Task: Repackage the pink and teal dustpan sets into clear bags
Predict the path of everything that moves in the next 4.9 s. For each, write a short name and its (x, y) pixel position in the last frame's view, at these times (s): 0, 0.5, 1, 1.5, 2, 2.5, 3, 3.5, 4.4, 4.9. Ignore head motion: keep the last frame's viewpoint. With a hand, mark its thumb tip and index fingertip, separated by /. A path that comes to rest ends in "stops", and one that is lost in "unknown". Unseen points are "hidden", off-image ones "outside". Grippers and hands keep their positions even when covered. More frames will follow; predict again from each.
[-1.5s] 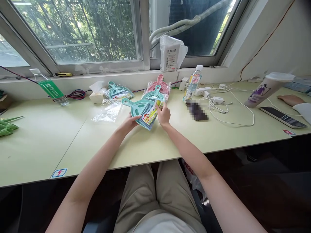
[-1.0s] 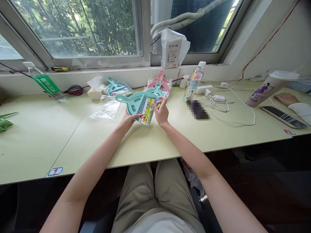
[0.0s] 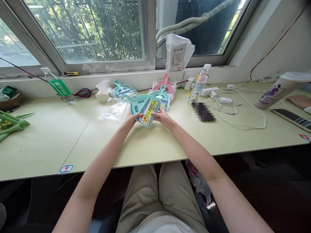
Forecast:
teal dustpan and brush set: (145, 108) (146, 110) (143, 115) (144, 112) (145, 111) (143, 108) (146, 108) (147, 105) stops
clear plastic bag: (113, 112) (111, 112) (110, 107) (123, 103) (125, 103) (126, 99) (136, 97) (145, 101) (145, 104) (146, 104)
left hand: (144, 114)/(141, 106) (123, 110)/(121, 107) (116, 109)/(119, 106) (131, 110)/(136, 109) (138, 112)/(141, 110) (125, 105)/(114, 104) (139, 109)/(141, 109) (146, 113)/(150, 111) (140, 110)/(142, 108) (144, 113)/(144, 111)

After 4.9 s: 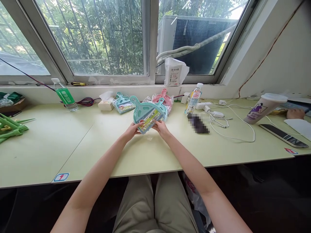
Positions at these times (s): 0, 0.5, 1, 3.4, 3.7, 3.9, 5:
teal dustpan and brush set: (147, 116) (137, 114) (141, 117) (159, 110) (160, 106) (160, 102) (159, 103)
yellow printed label card: (150, 120) (139, 116) (143, 121) (159, 115) (159, 111) (159, 108) (158, 107)
clear plastic bag: (147, 115) (138, 113) (143, 116) (159, 110) (160, 106) (160, 102) (159, 103)
left hand: (144, 123)/(144, 121) (131, 119)/(133, 117) (133, 120)/(136, 120) unknown
right hand: (151, 118)/(153, 119) (161, 119)/(154, 111) (155, 115)/(154, 116) (165, 119)/(171, 112) (167, 115)/(171, 109) (167, 112)/(172, 106) (166, 111)/(172, 104)

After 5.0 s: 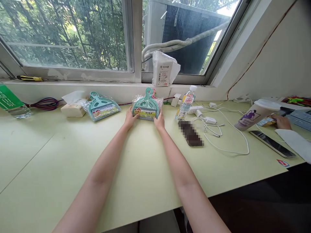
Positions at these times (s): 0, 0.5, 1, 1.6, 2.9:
yellow printed label card: (145, 113) (143, 119) (143, 118) stops
black smartphone: (190, 133) (190, 133) (190, 133) (190, 133) (197, 163)
left hand: (138, 114)/(132, 107) (139, 121)/(129, 108) (140, 120)/(131, 108) (141, 120)/(133, 108) (143, 118)/(134, 109)
right hand: (154, 117)/(161, 108) (178, 115)/(178, 109) (188, 121)/(184, 123) (184, 119)/(184, 118) (195, 154)/(193, 138)

